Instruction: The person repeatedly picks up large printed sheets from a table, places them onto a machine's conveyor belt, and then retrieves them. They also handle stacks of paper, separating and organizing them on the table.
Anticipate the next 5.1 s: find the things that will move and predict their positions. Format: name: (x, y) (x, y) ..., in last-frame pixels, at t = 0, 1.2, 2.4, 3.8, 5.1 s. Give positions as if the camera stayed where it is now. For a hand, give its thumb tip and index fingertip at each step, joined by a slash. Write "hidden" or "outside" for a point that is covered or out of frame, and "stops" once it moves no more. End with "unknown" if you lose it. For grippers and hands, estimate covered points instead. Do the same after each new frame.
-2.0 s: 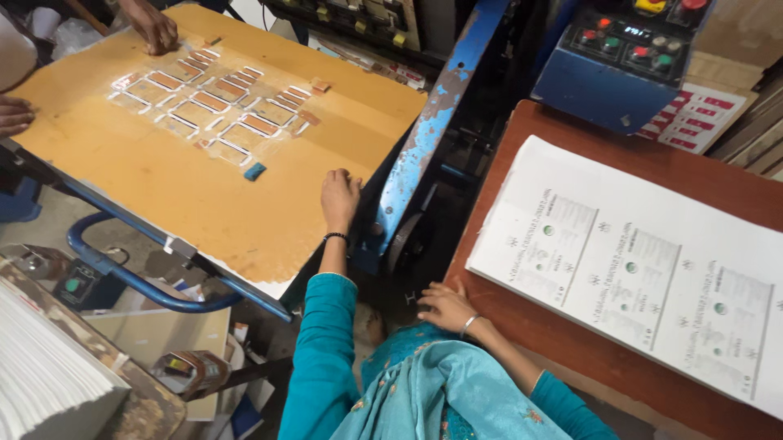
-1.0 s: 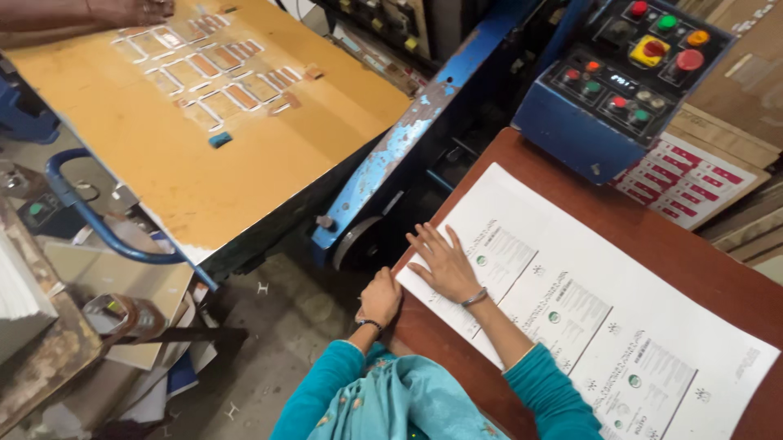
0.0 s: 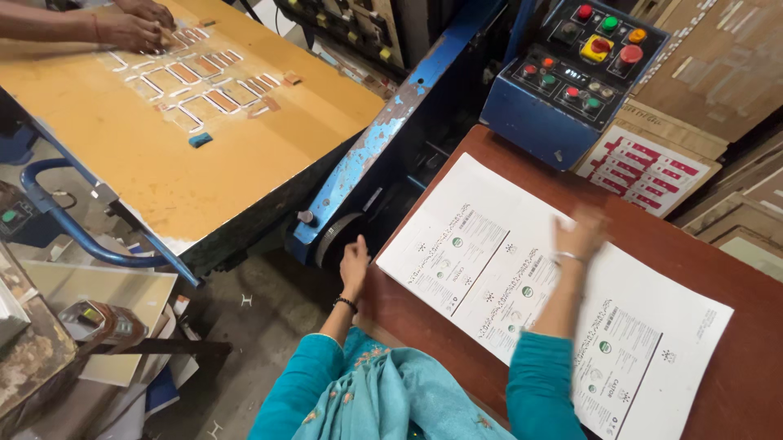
left hand: (365, 236)/(363, 246) (447, 232)/(418, 207) stops
right hand: (554, 216)/(581, 205) (706, 324)/(728, 337) (637, 294)/(659, 287) stops

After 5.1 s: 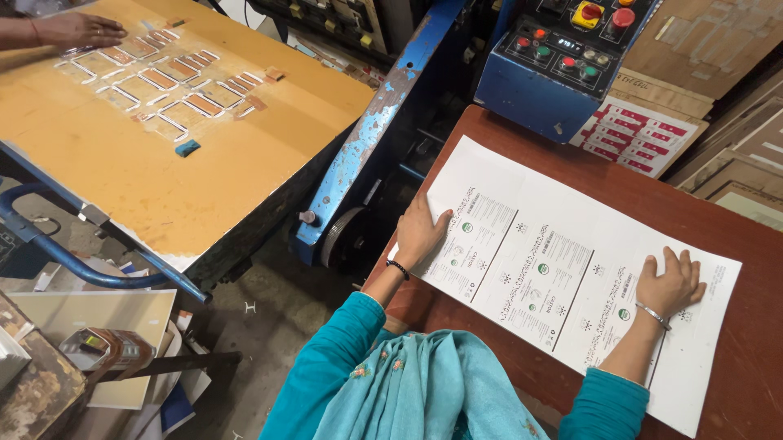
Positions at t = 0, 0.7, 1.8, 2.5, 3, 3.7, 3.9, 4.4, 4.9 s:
left hand: (451, 213)/(423, 195) (451, 218)/(421, 196) (269, 128)/(239, 110) (274, 114)/(240, 101) (274, 116)/(244, 104) (466, 236)/(462, 202) (471, 256)/(471, 223) (454, 226)/(428, 193) (452, 226)/(422, 196)
right hand: (650, 252)/(663, 247) (657, 254)/(663, 246) (570, 261)/(591, 251) (566, 265)/(583, 254) (568, 266)/(585, 255) (567, 262)/(584, 252) (564, 260)/(583, 247) (581, 229)/(605, 215) (674, 255)/(701, 252)

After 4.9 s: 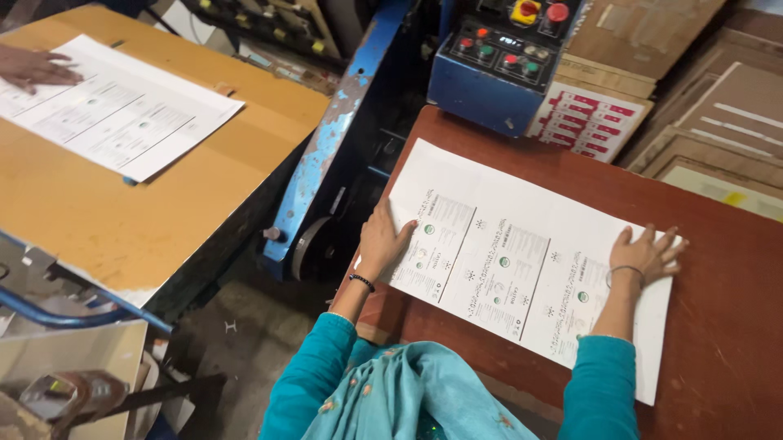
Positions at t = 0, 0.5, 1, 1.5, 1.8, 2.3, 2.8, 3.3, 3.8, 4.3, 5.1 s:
stack of white printed sheets: (516, 263) (516, 263) (516, 263) (516, 263) (512, 259) (507, 252) (509, 254) (529, 269) (549, 271) (544, 270) (513, 251)
left hand: (415, 224)/(383, 198) (412, 214)/(380, 195) (414, 209)/(388, 202) (425, 201)/(401, 186) (419, 195)/(395, 195) (411, 188)/(388, 194) (414, 184)/(391, 188) (420, 188)/(396, 192) (424, 189)/(400, 194) (420, 188)/(396, 192) (414, 185)/(392, 194)
right hand: (628, 226)/(653, 220) (632, 223)/(657, 217) (627, 226)/(649, 212) (581, 244)/(598, 229) (575, 235)/(591, 222) (607, 274)/(652, 267) (660, 258)/(672, 262) (670, 276)/(681, 276) (705, 265)/(718, 272) (680, 287)/(673, 289) (697, 285)/(675, 279)

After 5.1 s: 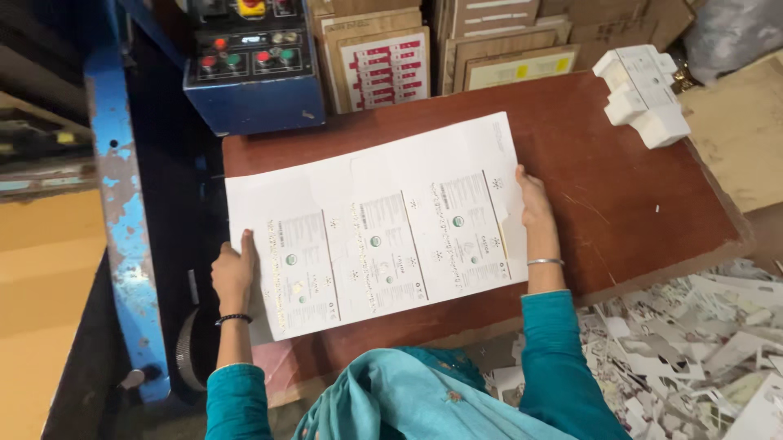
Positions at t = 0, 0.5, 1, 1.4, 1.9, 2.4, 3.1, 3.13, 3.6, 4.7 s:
stack of white printed sheets: (379, 229) (376, 229) (383, 232) (374, 246) (371, 244) (376, 241) (375, 233) (375, 233) (384, 238) (402, 231)
left hand: (249, 231)/(239, 249) (243, 235)/(234, 257) (347, 218)/(312, 198) (456, 217)/(428, 185) (457, 219)/(431, 187) (461, 220)/(430, 186) (446, 214)/(413, 183) (442, 214)/(410, 183) (455, 220)/(417, 189) (424, 207)/(416, 200)
right hand: (521, 168)/(508, 171) (515, 170)/(503, 173) (515, 174)/(504, 176) (504, 198)/(497, 194) (498, 186)/(488, 187) (479, 145)/(468, 160) (465, 166)/(448, 164) (461, 170)/(445, 169) (480, 176)/(479, 184) (464, 214)/(446, 195)

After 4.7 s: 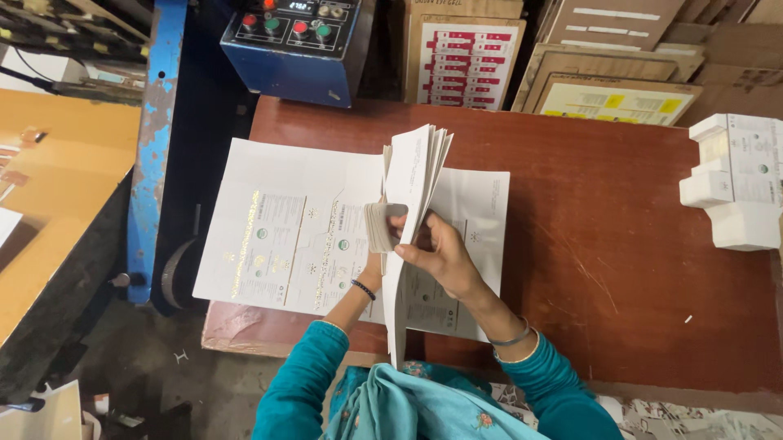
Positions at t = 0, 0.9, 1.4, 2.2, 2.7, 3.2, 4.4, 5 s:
stack of white printed sheets: (355, 238) (357, 230) (349, 230) (378, 232) (378, 232) (378, 232) hidden hidden
large white printed sheet: hidden hidden hidden outside outside (22, 259) (343, 218) (364, 217)
left hand: (400, 219)/(401, 208) (446, 243)/(449, 211) (471, 247)/(463, 207) (115, 296)/(78, 301) outside (203, 299)/(196, 282) (198, 268)/(191, 260) (232, 294)/(200, 238)
right hand: (399, 247)/(397, 220) (491, 200)/(496, 194) (489, 201)/(490, 191) (481, 211)/(498, 182) (316, 232)/(315, 198) (184, 229)/(183, 222) (501, 261)/(518, 233) (509, 167)/(531, 142)

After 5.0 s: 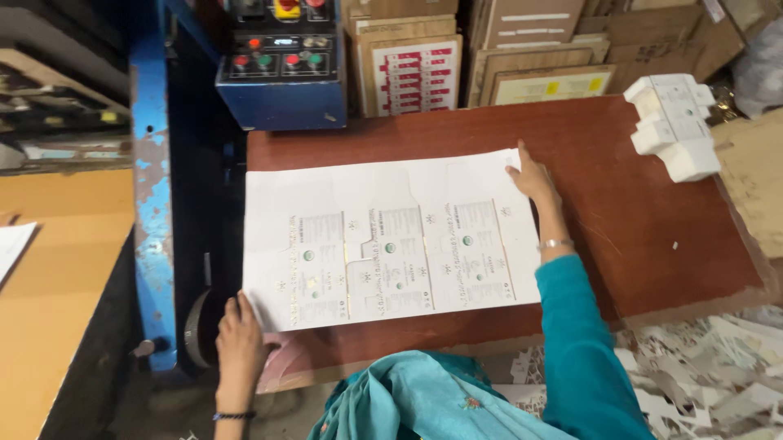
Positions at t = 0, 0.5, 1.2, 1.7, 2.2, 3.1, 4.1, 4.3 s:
large white printed sheet: (391, 241) (405, 245) (409, 240) (419, 224) (419, 224) (419, 224) hidden hidden
large white printed sheet: (12, 248) (12, 248) (12, 248) hidden hidden outside (397, 250) (401, 253)
left hand: (276, 344)/(237, 293) (286, 336)/(258, 290) (287, 304)/(265, 302) (306, 263)/(268, 249) (435, 332)/(443, 296) (117, 322)/(148, 293) (286, 343)/(267, 283) (280, 326)/(268, 280)
right hand: (509, 171)/(522, 146) (499, 175)/(511, 156) (516, 207)/(540, 207) (384, 227)/(391, 195) (372, 191)/(381, 183) (125, 249)/(108, 257) (512, 177)/(524, 159) (522, 167)/(521, 165)

